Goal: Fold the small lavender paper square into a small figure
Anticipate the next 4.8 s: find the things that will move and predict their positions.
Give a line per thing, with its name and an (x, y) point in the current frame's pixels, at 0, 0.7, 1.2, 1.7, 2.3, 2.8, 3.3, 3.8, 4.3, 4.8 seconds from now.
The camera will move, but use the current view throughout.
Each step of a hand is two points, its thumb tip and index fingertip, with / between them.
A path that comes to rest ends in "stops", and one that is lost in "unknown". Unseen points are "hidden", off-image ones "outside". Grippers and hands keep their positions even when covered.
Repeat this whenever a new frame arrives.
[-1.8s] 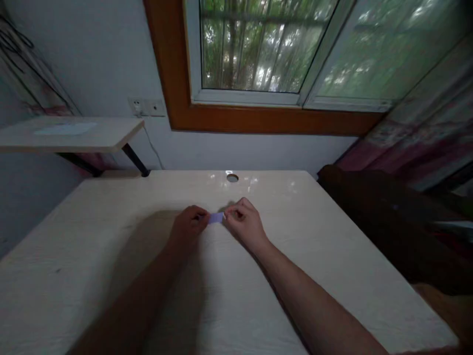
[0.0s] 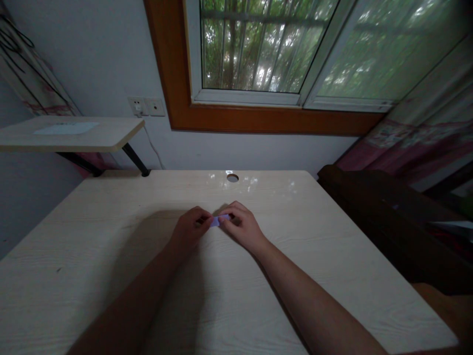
left hand: (212, 220)/(212, 222) (206, 214)/(206, 217) (205, 214)/(205, 217) (216, 223)/(214, 208) (216, 226)/(217, 211) (215, 225)/(219, 211) (215, 223)/(214, 209) (207, 214)/(212, 221) (205, 214)/(206, 215) (207, 215)/(207, 211)
right hand: (222, 218)/(219, 218) (232, 208)/(229, 209) (228, 210)/(227, 215) (228, 210)/(228, 216) (225, 213)/(225, 218) (225, 212)/(225, 218) (220, 219)/(220, 218) (223, 216)/(221, 219) (226, 213)/(227, 207) (223, 219)/(214, 213)

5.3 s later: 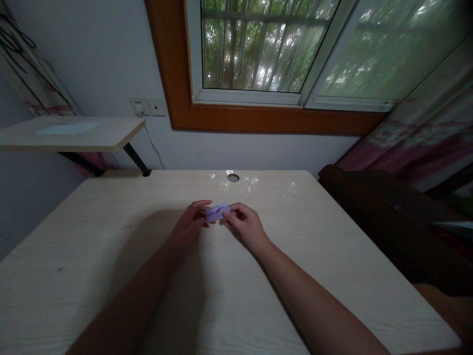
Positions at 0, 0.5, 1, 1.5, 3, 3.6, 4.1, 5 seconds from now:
left hand: (207, 218)/(211, 204) (213, 218)/(209, 204) (208, 213)/(206, 203) (209, 214)/(210, 210) (211, 218)/(211, 221) (211, 217)/(211, 219) (205, 214)/(206, 217) (204, 210)/(205, 212)
right hand: (224, 213)/(225, 214) (222, 219)/(224, 204) (218, 223)/(217, 213) (217, 225)/(214, 216) (224, 216)/(221, 215) (222, 216)/(219, 217) (231, 208)/(229, 212) (227, 210)/(226, 211)

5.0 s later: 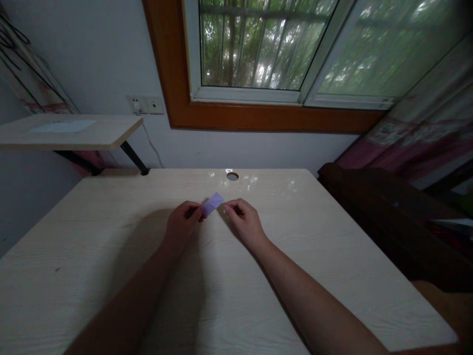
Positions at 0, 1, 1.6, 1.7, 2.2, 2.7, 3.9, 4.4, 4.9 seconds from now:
lavender paper square: (212, 204) (220, 210) (220, 216) (221, 215) (216, 210) (215, 212) (214, 211) (214, 214) (214, 208)
left hand: (203, 208)/(204, 211) (213, 220)/(211, 224) (208, 214)/(209, 201) (208, 214)/(207, 200) (213, 216)/(211, 202) (211, 215)/(212, 211) (207, 213)/(206, 214) (208, 213)/(207, 214) (202, 206)/(201, 205)
right hand: (226, 208)/(225, 209) (223, 214)/(224, 218) (222, 215)/(222, 222) (223, 214)/(223, 221) (224, 212)/(227, 212) (220, 217)/(217, 209) (229, 207)/(228, 207) (223, 214)/(221, 212) (228, 208)/(225, 208)

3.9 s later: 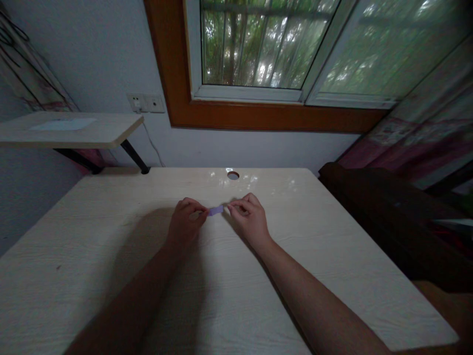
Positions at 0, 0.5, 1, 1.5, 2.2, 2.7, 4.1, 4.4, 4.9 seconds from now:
left hand: (208, 212)/(206, 212) (209, 212)/(208, 212) (203, 205)/(202, 204) (203, 205)/(203, 200) (206, 209)/(206, 206) (205, 208)/(204, 205) (211, 214)/(210, 212) (213, 217)/(212, 214) (213, 217)/(213, 216)
right hand: (230, 206)/(229, 206) (224, 212)/(221, 211) (229, 207)/(225, 207) (228, 208)/(222, 207) (222, 214)/(217, 207) (222, 216)/(218, 208) (222, 215)/(220, 213) (222, 216)/(219, 215) (222, 217)/(219, 217)

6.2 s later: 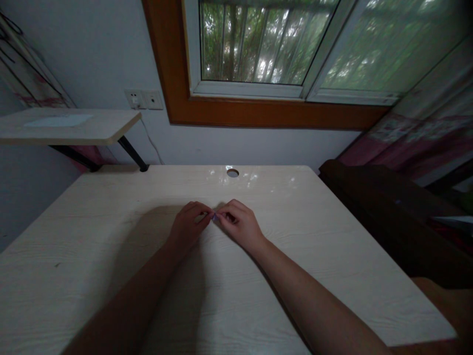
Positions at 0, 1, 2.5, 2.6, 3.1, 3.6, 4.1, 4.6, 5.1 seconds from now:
left hand: (212, 214)/(212, 215) (216, 220)/(216, 207) (212, 212)/(212, 214) (211, 212)/(211, 213) (211, 211)/(211, 208) (211, 211)/(211, 210) (213, 213)/(213, 214) (213, 212)/(209, 206) (213, 213)/(211, 209)
right hand: (219, 216)/(216, 217) (219, 214)/(219, 215) (218, 214)/(218, 210) (217, 215)/(216, 212) (216, 216)/(217, 213) (216, 218)/(218, 212) (216, 216)/(218, 215) (217, 218)/(219, 205) (218, 214)/(219, 211)

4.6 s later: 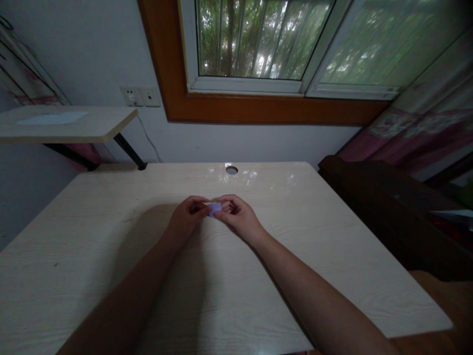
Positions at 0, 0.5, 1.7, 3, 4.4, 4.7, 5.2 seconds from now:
lavender paper square: (214, 208) (215, 210) (218, 207) (216, 211) (215, 211) (215, 212) (215, 218)
left hand: (211, 209)/(208, 203) (212, 210)/(210, 206) (215, 213)/(212, 213) (212, 210)/(212, 208) (215, 215)/(212, 208) (214, 215)/(211, 212) (212, 212)/(212, 218)
right hand: (216, 215)/(218, 202) (217, 211)/(218, 207) (222, 205)/(222, 206) (218, 210)/(219, 208) (219, 209)/(218, 204) (218, 210)/(218, 211) (218, 211)/(219, 216)

